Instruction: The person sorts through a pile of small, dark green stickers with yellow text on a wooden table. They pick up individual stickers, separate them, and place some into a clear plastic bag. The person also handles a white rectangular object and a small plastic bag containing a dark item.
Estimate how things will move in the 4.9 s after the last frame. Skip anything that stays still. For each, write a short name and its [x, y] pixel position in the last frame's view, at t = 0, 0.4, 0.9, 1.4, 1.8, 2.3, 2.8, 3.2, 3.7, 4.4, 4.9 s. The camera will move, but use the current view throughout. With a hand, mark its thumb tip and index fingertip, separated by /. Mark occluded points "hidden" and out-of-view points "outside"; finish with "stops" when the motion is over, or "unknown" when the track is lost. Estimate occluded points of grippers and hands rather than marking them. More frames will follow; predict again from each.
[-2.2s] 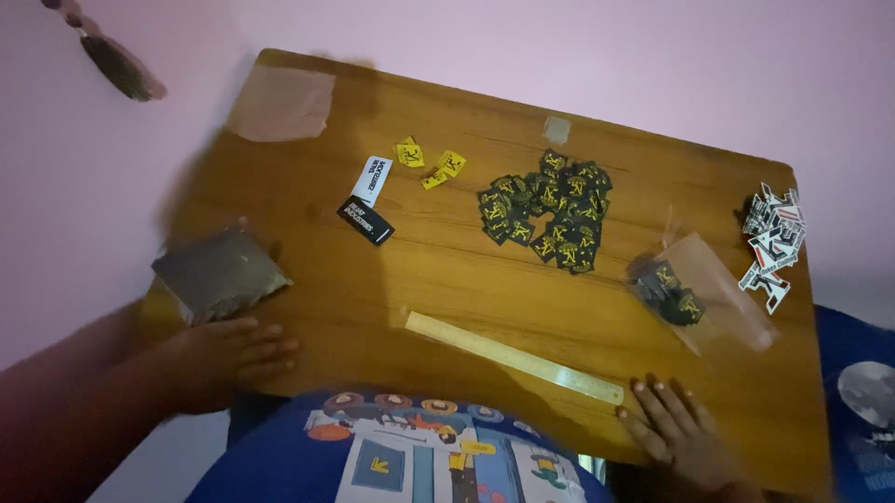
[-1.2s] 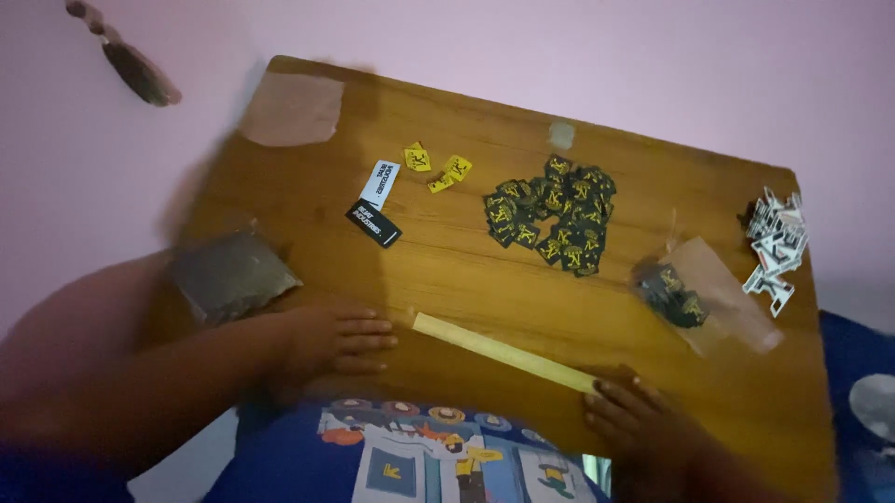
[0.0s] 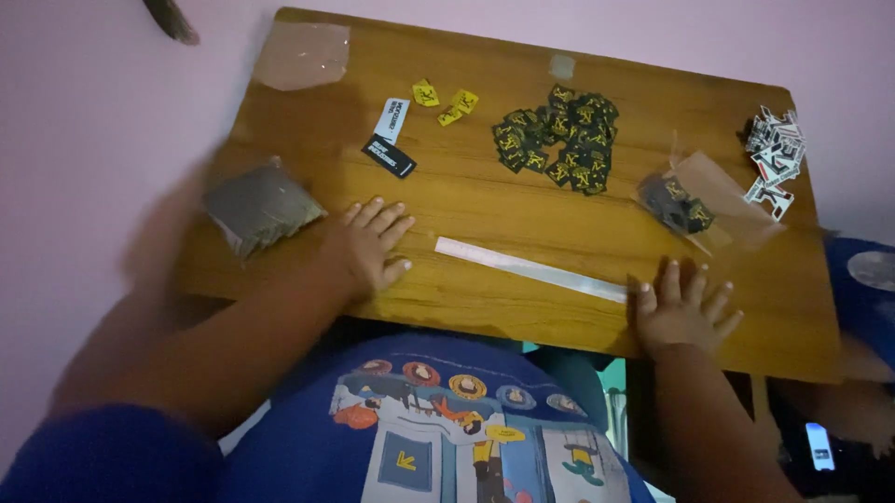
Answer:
small stack of dark green and yellow stickers: hidden hidden hidden [545, 159] [542, 151] [546, 146] [541, 136] [542, 136] [538, 143] [531, 148] [539, 149]
left hand: [410, 266]/[410, 221] [426, 235]/[416, 209] [519, 139]/[497, 124] [538, 159]/[536, 118] [532, 167]/[539, 147] [539, 155]/[535, 152] [549, 143]/[544, 132] [545, 139]/[519, 145] [531, 155]/[530, 154] [517, 153]/[513, 138] [526, 165]/[531, 151]
right hand: [643, 281]/[674, 261] [619, 288]/[623, 269] [592, 251]/[611, 259] [574, 185]/[593, 180] [563, 169]/[562, 149] [556, 143]/[552, 144] [551, 141]/[551, 135] [545, 152]/[550, 142] [569, 140]/[556, 144] [554, 155]/[557, 148] [543, 165]/[560, 136]

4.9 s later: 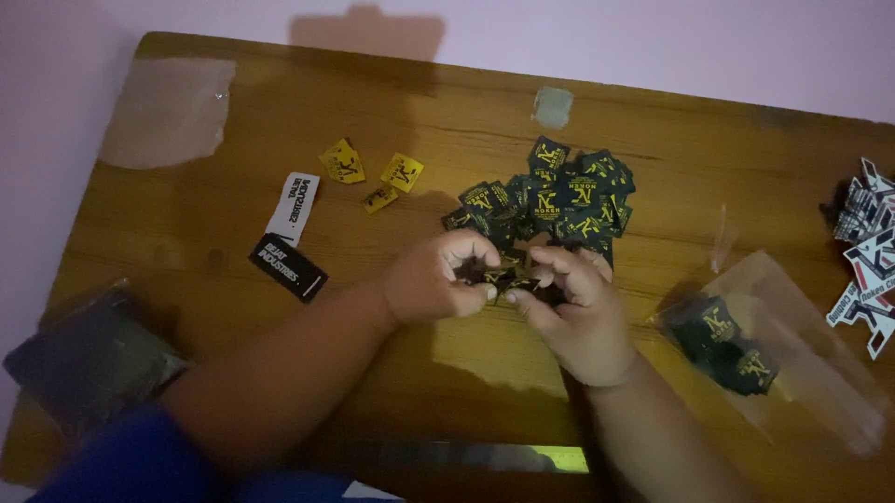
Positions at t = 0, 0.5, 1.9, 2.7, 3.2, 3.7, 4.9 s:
small stack of dark green and yellow stickers: [503, 277] [509, 279] [498, 255] [504, 266] [504, 270] [497, 272] [486, 246]
left hand: [488, 289]/[496, 266] [506, 298]/[515, 270] [491, 256]/[501, 243] [492, 261]/[507, 250] [500, 278]/[509, 252] [500, 267]/[512, 253] [487, 248]/[498, 233]
right hand: [511, 293]/[536, 253] [511, 293]/[525, 256] [536, 266]/[530, 266] [530, 279]/[534, 264] [538, 282]/[533, 248] [551, 281]/[558, 259] [549, 266]/[559, 255]

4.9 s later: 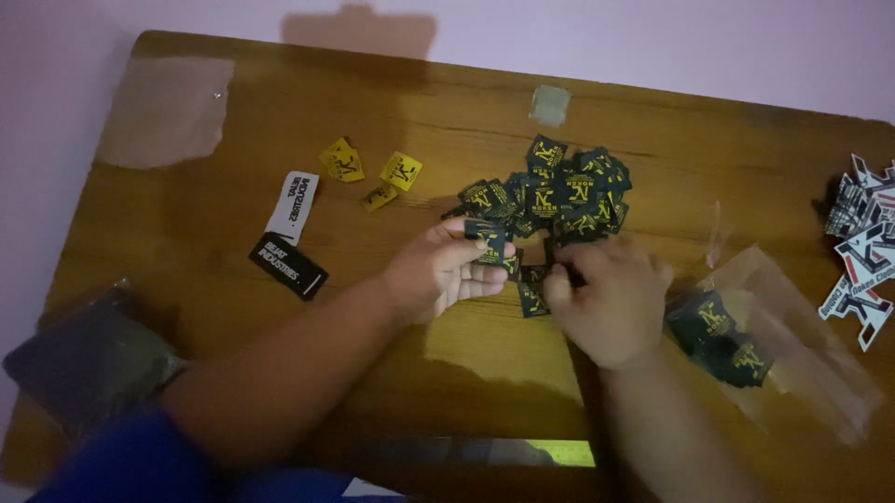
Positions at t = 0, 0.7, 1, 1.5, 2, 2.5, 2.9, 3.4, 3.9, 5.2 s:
small stack of dark green and yellow stickers: [487, 243] [490, 244] [491, 246] [499, 266] [507, 264] [496, 255] [506, 275] [505, 262] [505, 277] [505, 284]
left hand: [488, 245]/[498, 230] [493, 253]/[498, 236] [489, 256]/[498, 238] [509, 286]/[513, 258] [499, 260]/[500, 248] [497, 267]/[506, 245] [509, 293]/[518, 268] [499, 263]/[505, 255] [507, 298]/[517, 291] [507, 293]/[512, 267]
right hand: [549, 263]/[559, 252] [531, 269]/[537, 250] [540, 258]/[539, 242] [524, 284]/[513, 276] [508, 290]/[514, 273] [546, 276]/[541, 283] [532, 294]/[532, 283] [523, 283]/[535, 257] [529, 274]/[523, 268] [554, 257]/[552, 248]

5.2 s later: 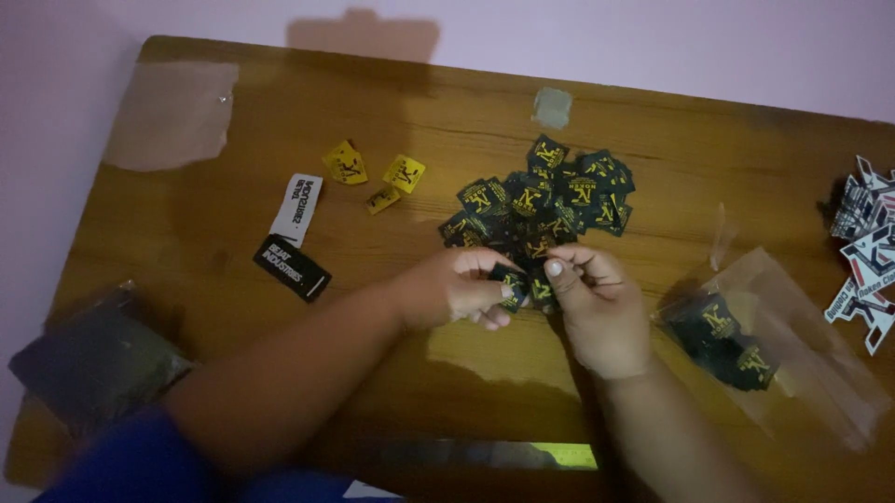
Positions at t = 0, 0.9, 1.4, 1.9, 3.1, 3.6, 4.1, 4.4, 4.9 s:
small stack of dark green and yellow stickers: [508, 286] [499, 266] [515, 285] [511, 283] [503, 268] [506, 274] [503, 278] [500, 288] [497, 286]
left hand: [509, 295]/[514, 269] [501, 283]/[514, 257] [505, 299]/[519, 259] [509, 309]/[517, 267] [497, 274]/[514, 254] [506, 283]/[518, 260] [506, 289]/[519, 265] [500, 290]/[516, 259] [491, 304]/[522, 266]
right hand: [556, 259]/[554, 250] [541, 275]/[557, 261] [534, 269]/[545, 268] [535, 269]/[548, 271] [531, 284]/[534, 280] [519, 290]/[530, 255] [515, 292]/[524, 255] [491, 312]/[509, 256] [488, 314]/[507, 261]

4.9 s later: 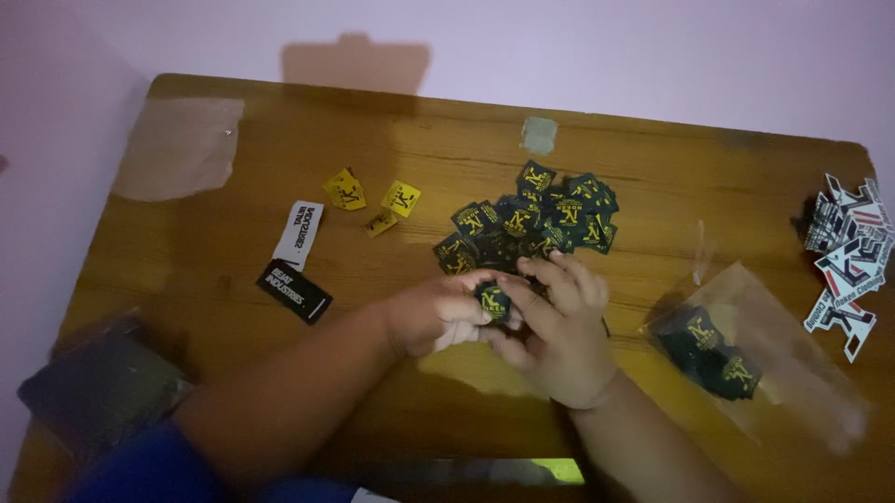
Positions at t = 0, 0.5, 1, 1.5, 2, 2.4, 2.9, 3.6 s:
small stack of dark green and yellow stickers: [491, 302] [495, 310] [492, 311] [490, 310] [469, 279] [468, 282] [472, 298] [471, 295]
single dark green and yellow sticker: hidden hidden hidden hidden [546, 281] [546, 281] [514, 301] [516, 288]
left hand: [486, 319]/[515, 282] [500, 334]/[518, 280] [505, 325]/[523, 287] [500, 330]/[522, 298] [474, 285]/[491, 261] [474, 274]/[490, 260] [489, 275]/[503, 276] [487, 269]/[503, 278]
right hand: [483, 329]/[499, 278] [485, 326]/[491, 281] [485, 328]/[492, 281] [480, 328]/[490, 286] [537, 282]/[554, 261] [549, 271]/[554, 264] [533, 301]/[534, 299] [536, 298]/[535, 290]

